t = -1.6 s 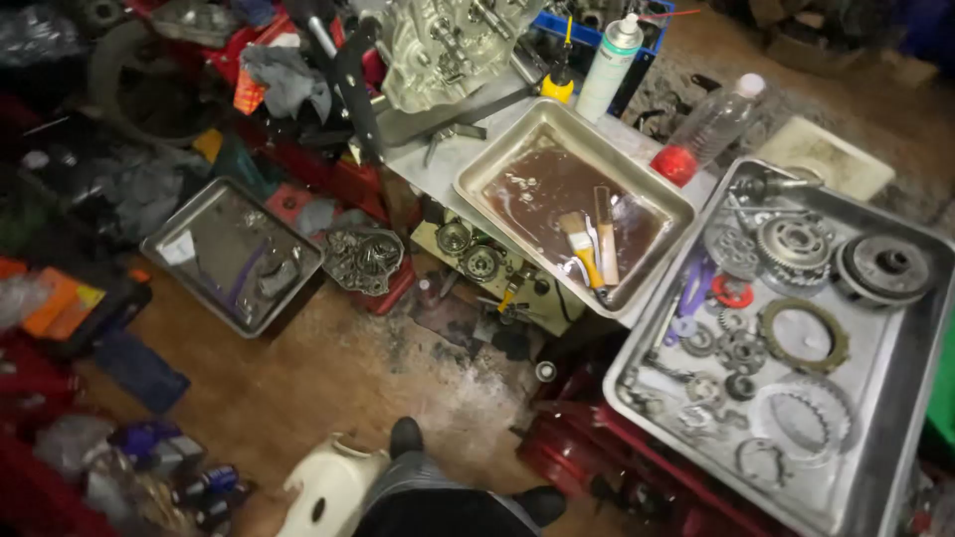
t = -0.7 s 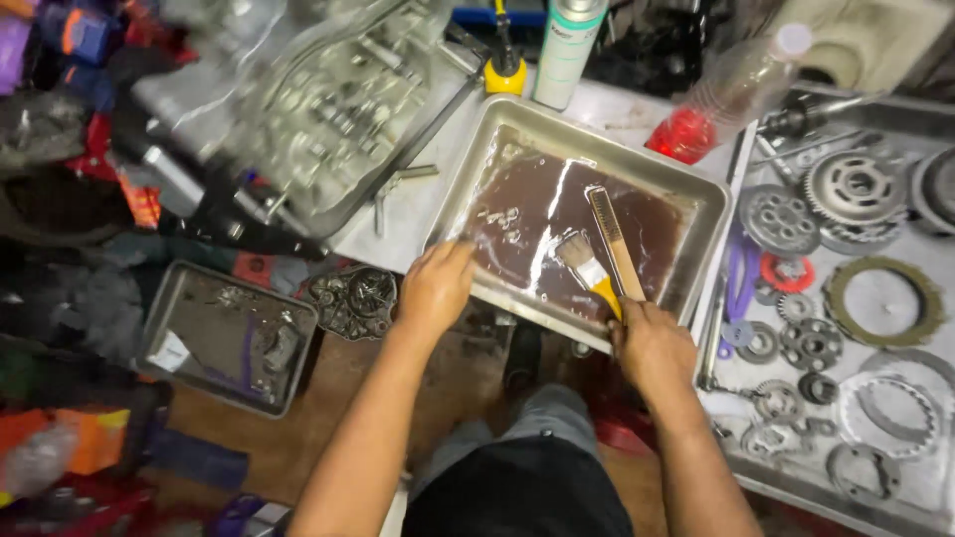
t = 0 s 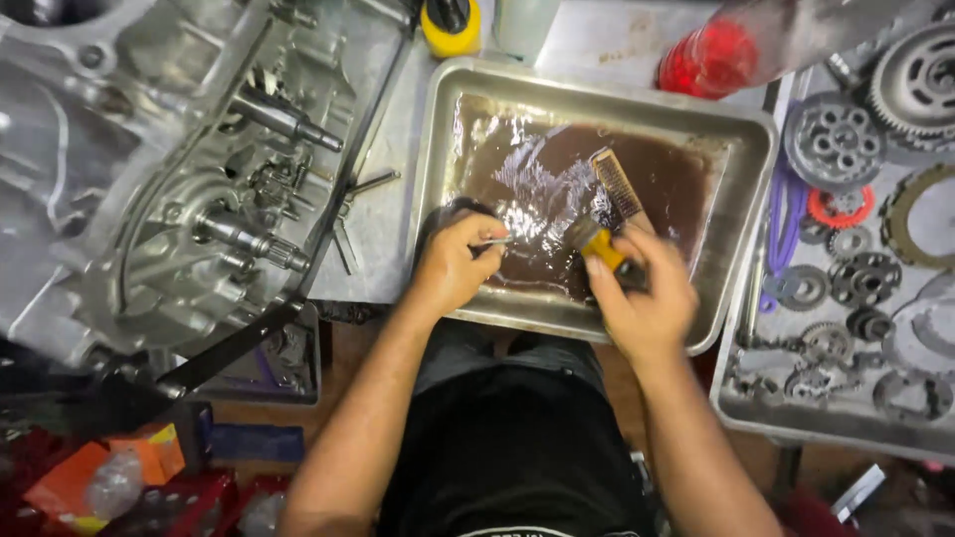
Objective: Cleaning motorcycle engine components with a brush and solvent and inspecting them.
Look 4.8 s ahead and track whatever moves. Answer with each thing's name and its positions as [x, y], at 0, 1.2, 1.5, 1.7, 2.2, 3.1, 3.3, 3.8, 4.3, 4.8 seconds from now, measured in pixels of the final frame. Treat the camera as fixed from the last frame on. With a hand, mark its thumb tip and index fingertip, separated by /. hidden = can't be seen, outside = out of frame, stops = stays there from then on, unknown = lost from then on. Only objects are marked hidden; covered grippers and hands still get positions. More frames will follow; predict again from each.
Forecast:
yellow-handled paintbrush: [601, 249] [590, 267] [594, 259] [584, 256] [571, 255] [568, 268] [602, 252] [587, 245] [588, 258] [596, 254]
handful of small metal bolts and dowels: [492, 242] [515, 244] [506, 246] [508, 251] hidden hidden [506, 213] [497, 217] [498, 226] hidden
left hand: [502, 249]/[506, 231] [526, 252]/[525, 242] [516, 254]/[515, 238] [514, 255]/[515, 241] [513, 239]/[519, 223] [514, 238]/[526, 226] [518, 224]/[509, 203] [504, 227]/[493, 215] [522, 235]/[508, 227] [536, 220]/[541, 205]
right hand: [592, 260]/[626, 233] [571, 262]/[572, 257] [575, 265]/[581, 257] [573, 253]/[569, 249] [549, 255]/[561, 248] [558, 274]/[558, 269] [590, 250]/[592, 243] [581, 250]/[586, 242] [593, 268]/[582, 259] [588, 255]/[582, 241]

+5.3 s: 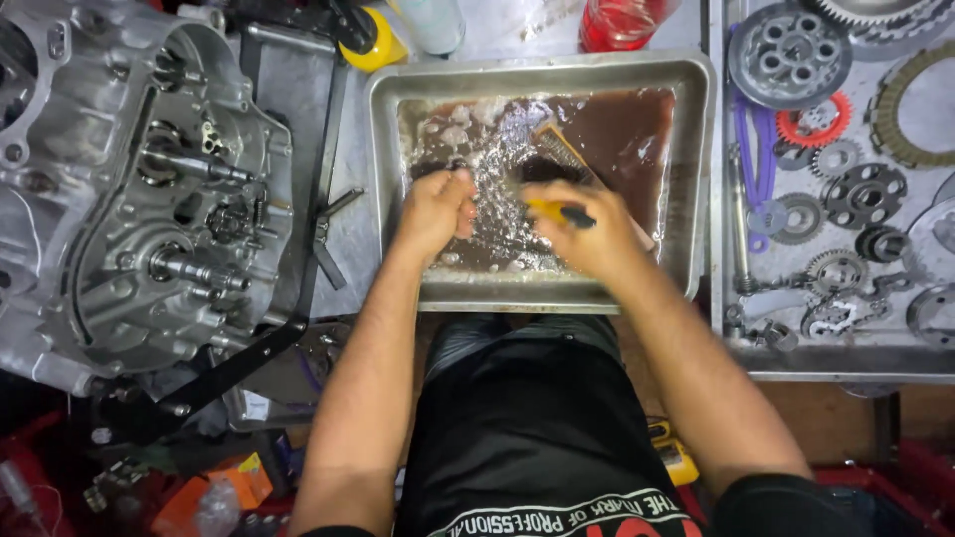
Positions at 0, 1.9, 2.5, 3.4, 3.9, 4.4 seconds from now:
yellow-handled paintbrush: [546, 207] [648, 189] [613, 243] [571, 236] [576, 216] [538, 240]
left hand: [463, 172]/[474, 193] [514, 215]/[505, 196] [549, 254]/[549, 236] [529, 184]/[535, 189] [517, 218]/[517, 213] [533, 228]/[538, 223]
right hand: [542, 216]/[526, 208] [612, 199]/[607, 178] [581, 246]/[575, 232] [558, 244]/[550, 235] [561, 229]/[553, 212] [553, 244]/[547, 226]

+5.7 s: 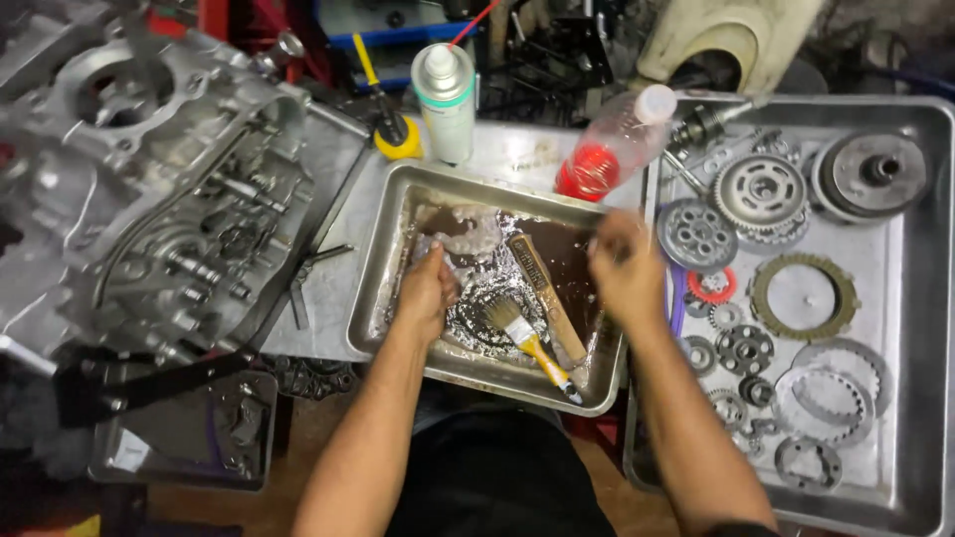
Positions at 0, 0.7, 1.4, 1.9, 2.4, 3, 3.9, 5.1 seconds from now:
clear plastic bottle of red liquid: [615, 145] [627, 263] [635, 294] [647, 304] [668, 287] [631, 233] [585, 105] [585, 105]
handful of small metal bolts and dowels: hidden [464, 264] [474, 261] [478, 261] [482, 261] [465, 234] [450, 307] hidden
left hand: [433, 239]/[447, 271] [448, 235]/[472, 229] [487, 242]/[491, 235] [487, 237]/[501, 253] [486, 240]/[496, 241] [460, 187]/[477, 208] [453, 284]/[448, 265] [440, 522]/[431, 516]
right hand: [588, 252]/[607, 219] [588, 264]/[550, 240] [586, 306]/[545, 256] [585, 327]/[553, 257] [626, 310]/[568, 248] [619, 260]/[610, 208] [613, 207]/[683, 142] outside

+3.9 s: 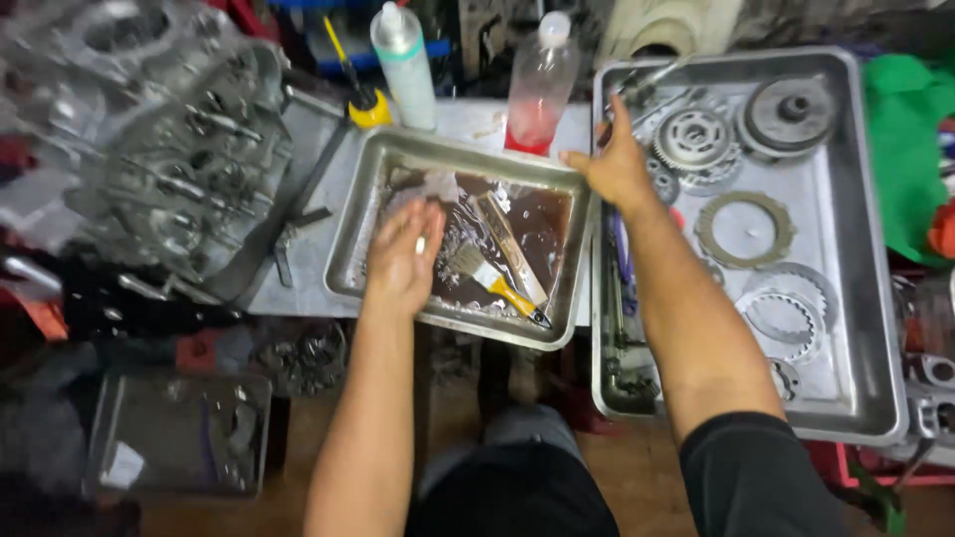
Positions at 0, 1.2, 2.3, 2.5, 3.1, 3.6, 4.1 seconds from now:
handful of small metal bolts and dowels: [419, 245] hidden outside outside hidden hidden hidden
left hand: [419, 221]/[416, 209] [428, 478]/[420, 473] outside [395, 536]/[411, 529] [396, 520]/outside [385, 526]/[397, 512] [384, 520]/[398, 536]
right hand: [561, 156]/[613, 94] outside outside outside outside outside outside

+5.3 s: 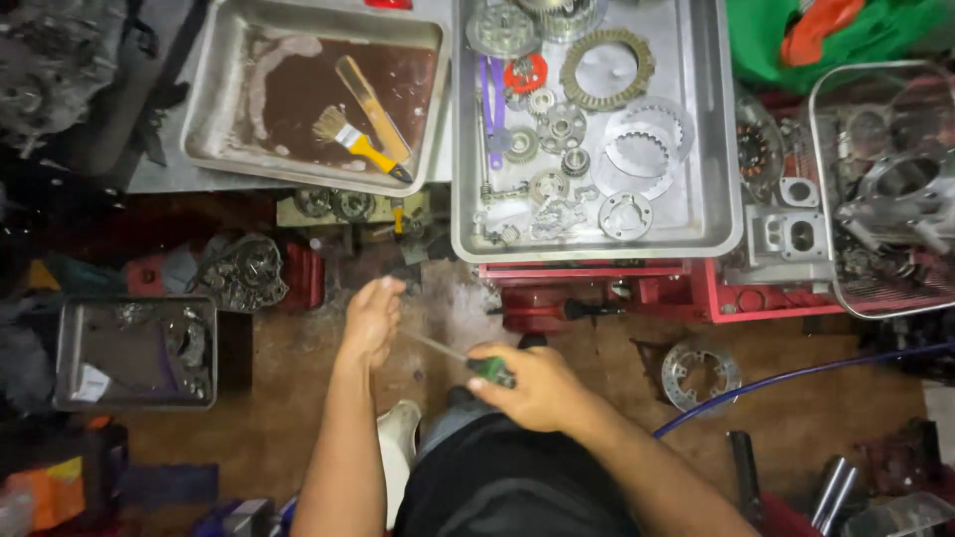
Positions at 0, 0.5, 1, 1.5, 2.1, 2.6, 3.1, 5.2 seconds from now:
green air blow gun: [488, 370] [650, 383] [665, 383] [670, 381] [667, 378] [668, 384] [688, 389] hidden
handful of small metal bolts and dowels: hidden [491, 240] [496, 218] [494, 203] [496, 213] [494, 205] [496, 232] hidden
left hand: [387, 278]/[401, 284] [498, 251]/[479, 247] [485, 227]/[477, 221] [479, 201]/[478, 202] [506, 231]/[489, 217] [498, 208]/[492, 215] [491, 219]/[516, 214] outside
right hand: [475, 385]/[468, 357] [631, 395]/[630, 364] [646, 390]/[649, 361] [649, 389]/[652, 357] [646, 386]/[649, 355] [648, 390]/[652, 360] [669, 393]/[678, 364] unknown

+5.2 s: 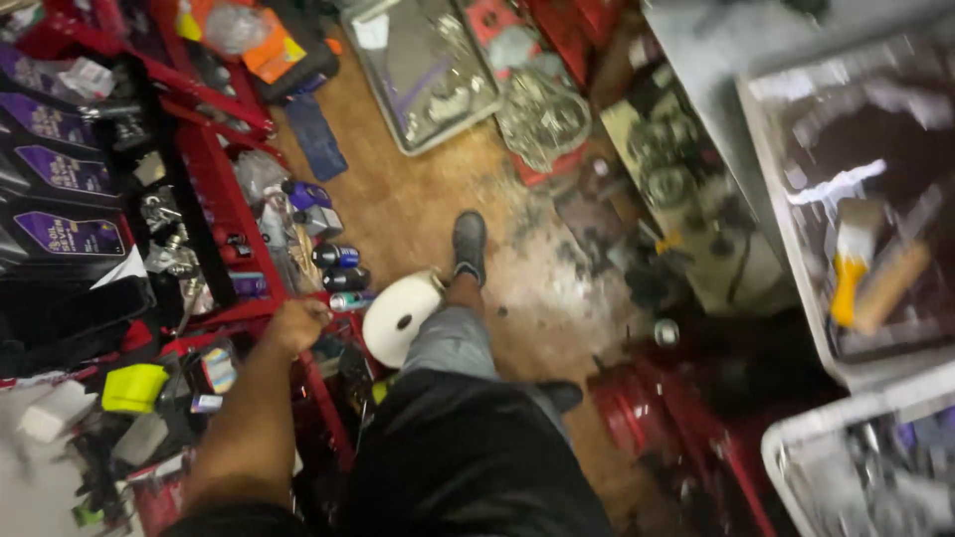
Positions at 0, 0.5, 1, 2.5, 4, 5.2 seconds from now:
left hand: [333, 312]/[333, 305] [338, 135]/[340, 135] [361, 56]/[362, 54] [397, 39]/[392, 35] [387, 29]/[384, 35] [397, 34]/[410, 33]

